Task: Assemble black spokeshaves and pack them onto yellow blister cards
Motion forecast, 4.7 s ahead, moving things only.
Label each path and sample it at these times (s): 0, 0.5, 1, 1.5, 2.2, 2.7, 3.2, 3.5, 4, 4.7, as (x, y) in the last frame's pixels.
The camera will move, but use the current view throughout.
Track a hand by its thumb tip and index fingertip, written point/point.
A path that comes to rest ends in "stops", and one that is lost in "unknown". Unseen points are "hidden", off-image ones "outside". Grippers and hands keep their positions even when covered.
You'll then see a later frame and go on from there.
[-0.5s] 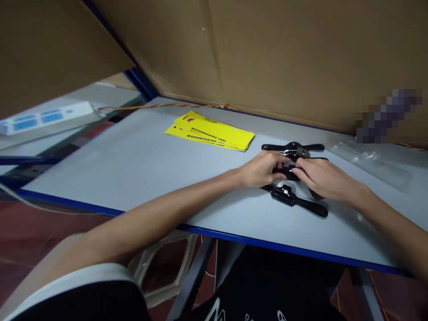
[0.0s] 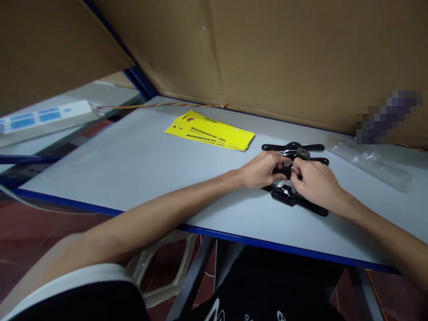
right hand: (296, 172)/(295, 176) (299, 172)/(290, 180) (294, 171)/(291, 175) (292, 173)/(285, 173) (290, 169)/(292, 171) (293, 168)/(290, 172) (291, 171)/(292, 168) (288, 170)/(295, 172) (299, 172)/(292, 177) (294, 173)/(288, 174)

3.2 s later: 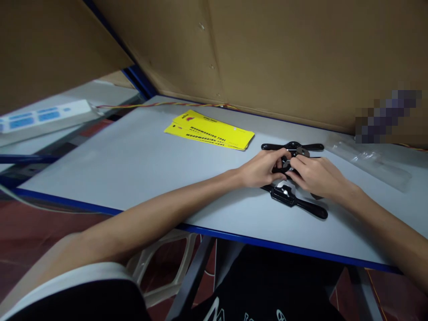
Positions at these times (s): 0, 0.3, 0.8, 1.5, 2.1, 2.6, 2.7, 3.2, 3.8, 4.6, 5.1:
left hand: (285, 177)/(289, 163) (283, 175)/(291, 162) (285, 177)/(286, 171) (285, 177)/(290, 168) stops
right hand: (290, 170)/(291, 168) (288, 169)/(295, 172) (298, 171)/(291, 177) (294, 172)/(288, 174) (298, 171)/(289, 173) (297, 167)/(291, 175) (296, 168)/(290, 176) (296, 168)/(291, 174) (292, 172)/(296, 178) (289, 165)/(296, 178) (292, 167)/(297, 173)

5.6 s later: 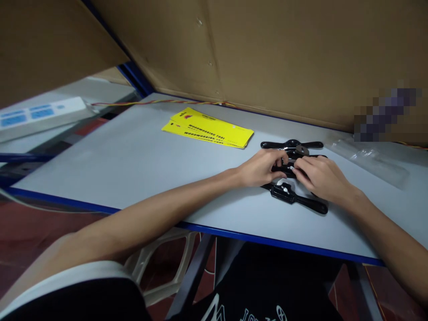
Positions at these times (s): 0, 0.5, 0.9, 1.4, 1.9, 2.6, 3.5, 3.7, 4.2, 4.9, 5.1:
left hand: (284, 175)/(285, 168) (284, 175)/(284, 169) (284, 175)/(284, 166) (283, 175)/(281, 173) (283, 175)/(281, 173) (284, 175)/(280, 172) (283, 175)/(276, 167) (283, 175)/(277, 167) (284, 172)/(290, 161) (285, 173)/(290, 163) (284, 174)/(289, 165)
right hand: (295, 168)/(297, 174) (294, 172)/(296, 175) (293, 171)/(293, 169) (293, 170)/(290, 168) (293, 169)/(295, 170) (295, 170)/(297, 175) (291, 165)/(294, 169) (294, 167)/(294, 171) (300, 176)/(298, 171) (298, 171)/(286, 166) (293, 169)/(289, 168)

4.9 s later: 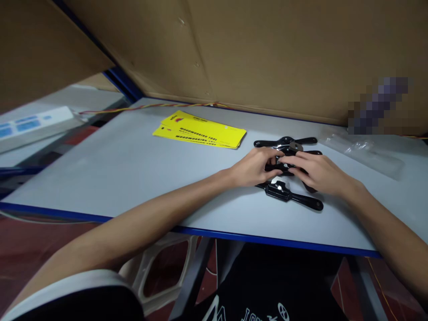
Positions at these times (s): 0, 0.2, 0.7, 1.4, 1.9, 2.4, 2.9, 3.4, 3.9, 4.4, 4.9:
black spokeshave: (282, 169) (281, 168) (280, 168) (283, 173) (281, 177) stops
flat steel spokeshave blade: (310, 188) (310, 188) (311, 188) (311, 187) (327, 182) (311, 144) (295, 146) (294, 137) (288, 146) (286, 150) (286, 150)
left hand: (280, 171)/(285, 160) (279, 171)/(284, 162) (278, 170)/(283, 164) (276, 173)/(280, 166) (273, 158)/(277, 163) (270, 153)/(269, 158) (272, 164)/(273, 166) (270, 163)/(272, 168) (266, 162)/(271, 163) (263, 165)/(275, 160) (273, 159)/(278, 157)
right hand: (293, 168)/(281, 163) (288, 166)/(284, 165) (286, 165)/(286, 167) (313, 187)/(318, 180) (322, 189)/(329, 178) (303, 146)/(313, 149) (296, 147)/(297, 148) (297, 137)/(291, 138) (293, 148)/(292, 147) (296, 166)/(295, 164) (297, 170)/(296, 170)

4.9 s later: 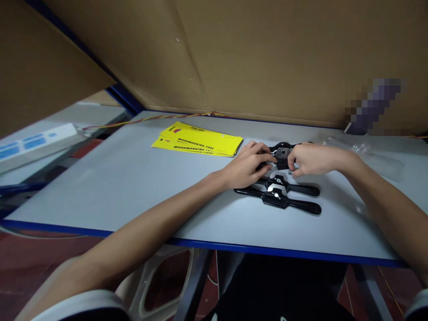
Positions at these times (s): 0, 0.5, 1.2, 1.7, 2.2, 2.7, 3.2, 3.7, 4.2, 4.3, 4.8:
small black cap iron: (263, 167) (278, 162) (263, 167) stops
small silver screw: (291, 172) (302, 139) (297, 149) (286, 156) (284, 157) (284, 157) hidden hidden hidden hidden hidden
left hand: (270, 165)/(276, 163) (286, 170)/(283, 162) (282, 143)/(283, 145) (277, 161)/(280, 149) (275, 162)/(280, 151) stops
right hand: (295, 175)/(294, 175) (299, 145)/(298, 144) (301, 151)/(295, 146) (289, 158)/(284, 160) (292, 154)/(287, 158) (292, 155)/(289, 159) (289, 158)/(293, 164) (284, 159)/(287, 159) (282, 153)/(285, 157) (282, 153)/(286, 158) (284, 154)/(292, 162)

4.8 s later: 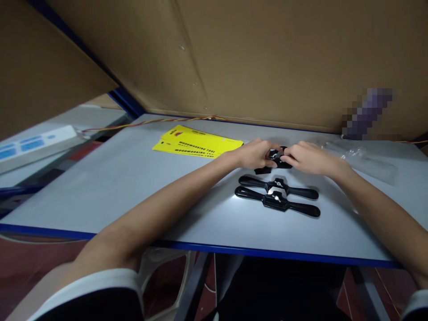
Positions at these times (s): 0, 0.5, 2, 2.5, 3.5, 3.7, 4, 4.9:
right hand: (283, 157)/(291, 165) (286, 160)/(292, 166) (284, 162)/(283, 161) (282, 157)/(290, 165) (285, 159)/(291, 164) (286, 160)/(294, 164) (285, 164)/(294, 169) (284, 161)/(287, 164)

